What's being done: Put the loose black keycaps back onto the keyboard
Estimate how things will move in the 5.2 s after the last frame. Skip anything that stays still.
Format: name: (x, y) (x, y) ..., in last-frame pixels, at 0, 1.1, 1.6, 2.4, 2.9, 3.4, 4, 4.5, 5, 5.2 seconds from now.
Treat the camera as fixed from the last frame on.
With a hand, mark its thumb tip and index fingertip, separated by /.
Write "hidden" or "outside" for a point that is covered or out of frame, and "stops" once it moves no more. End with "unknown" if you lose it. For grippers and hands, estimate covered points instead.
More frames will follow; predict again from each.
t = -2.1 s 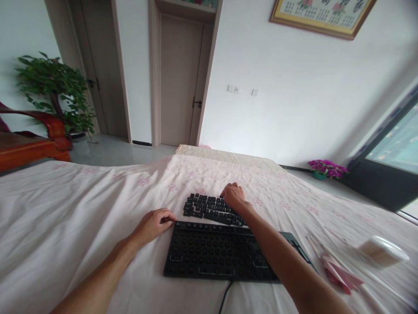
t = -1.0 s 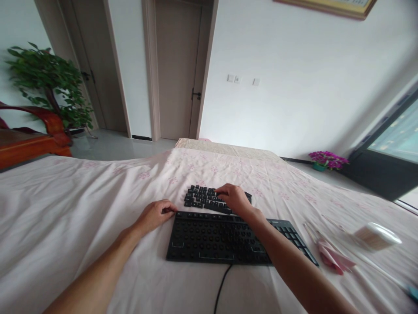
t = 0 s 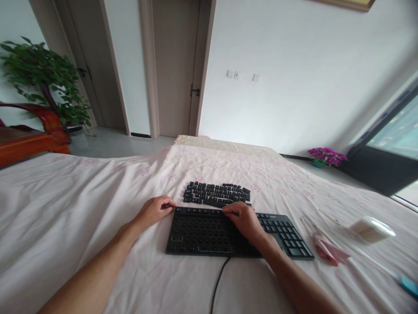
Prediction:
black keycap: hidden hidden hidden (222, 182) (228, 208) (228, 211) stops
right hand: (228, 212)/(223, 211) (236, 219)/(221, 219) (233, 184)/(229, 183) (222, 182)/(221, 182) (231, 209)/(228, 208) (231, 212)/(228, 212) (230, 212)/(228, 216) (234, 222)/(226, 216) (238, 186)/(232, 186) (233, 182)/(230, 184)

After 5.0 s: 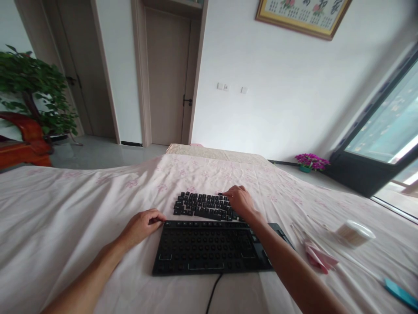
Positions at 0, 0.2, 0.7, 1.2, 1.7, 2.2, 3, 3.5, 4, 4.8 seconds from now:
black keycap: hidden hidden hidden (216, 191) (227, 219) (227, 223) stops
right hand: (228, 195)/(223, 195) (224, 191)/(221, 193) (220, 190)/(219, 192) (217, 190)/(215, 191) (229, 220)/(225, 219) (230, 223)/(228, 226) (230, 224)/(228, 228) (235, 234)/(224, 224) (236, 231)/(225, 226) (230, 228)/(227, 229)

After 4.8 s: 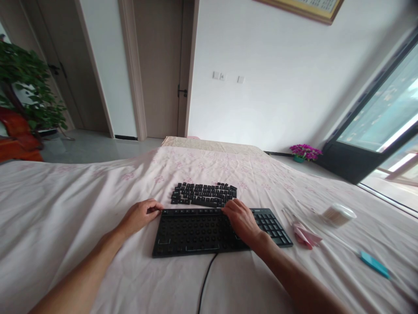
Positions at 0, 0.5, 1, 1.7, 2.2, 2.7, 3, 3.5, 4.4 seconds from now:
right hand: (225, 213)/(222, 214) (231, 222)/(220, 211) (227, 212)/(221, 208) (228, 209)/(224, 209) (227, 210)/(223, 209) (227, 211)/(221, 212) (230, 219)/(220, 211) (227, 210)/(222, 212) (226, 211)/(222, 213)

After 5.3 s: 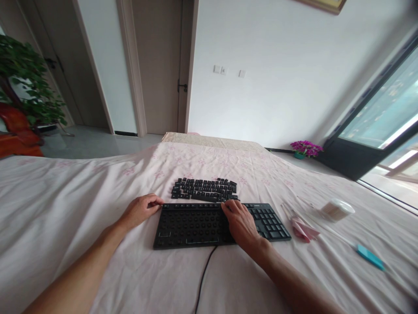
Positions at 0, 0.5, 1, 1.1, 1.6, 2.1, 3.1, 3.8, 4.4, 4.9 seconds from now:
right hand: (232, 216)/(220, 206) (227, 205)/(222, 206) (225, 206)/(222, 209) (225, 205)/(222, 208) (226, 205)/(223, 208) (228, 207)/(225, 210) (227, 209)/(224, 211) (226, 210)/(222, 210) (226, 205)/(221, 206) (224, 200)/(222, 200)

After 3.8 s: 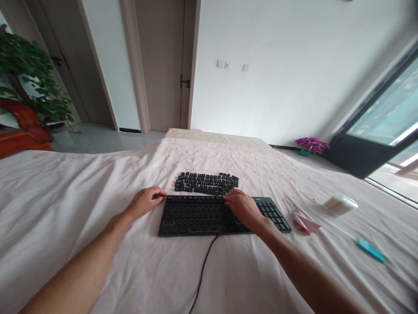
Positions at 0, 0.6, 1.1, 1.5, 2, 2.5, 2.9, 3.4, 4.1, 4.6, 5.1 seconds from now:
black keycap: (224, 198) (224, 197) (225, 192) (210, 202) (203, 211) (202, 214) (221, 195) (230, 196) stops
left hand: (163, 197)/(168, 196) (163, 198)/(167, 197) (163, 195)/(167, 194) (195, 202)/(197, 195) (202, 213)/(204, 210) (201, 215)/(203, 212) (181, 198)/(185, 192) (169, 193)/(171, 194) stops
right hand: (228, 201)/(224, 201) (228, 197)/(223, 198) (226, 192)/(224, 192) (212, 203)/(211, 204) (207, 212)/(206, 215) (207, 213)/(204, 217) (222, 197)/(220, 197) (233, 196)/(229, 196) (233, 197)/(229, 197) (232, 197)/(228, 197) (235, 203)/(228, 200)

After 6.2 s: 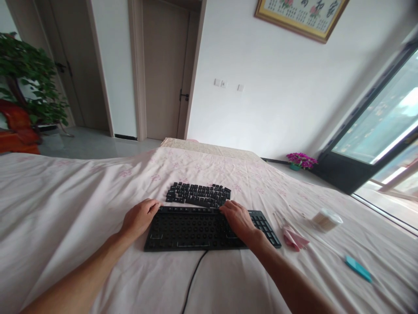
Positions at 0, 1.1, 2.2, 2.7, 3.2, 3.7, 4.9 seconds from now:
black keycap: hidden (215, 185) (224, 202) (225, 210) stops
right hand: (224, 212)/(221, 214) (220, 185)/(216, 185) (225, 202)/(223, 201) (228, 210)/(225, 209) (229, 213)/(223, 212) (234, 220)/(222, 212) (218, 183)/(217, 185)

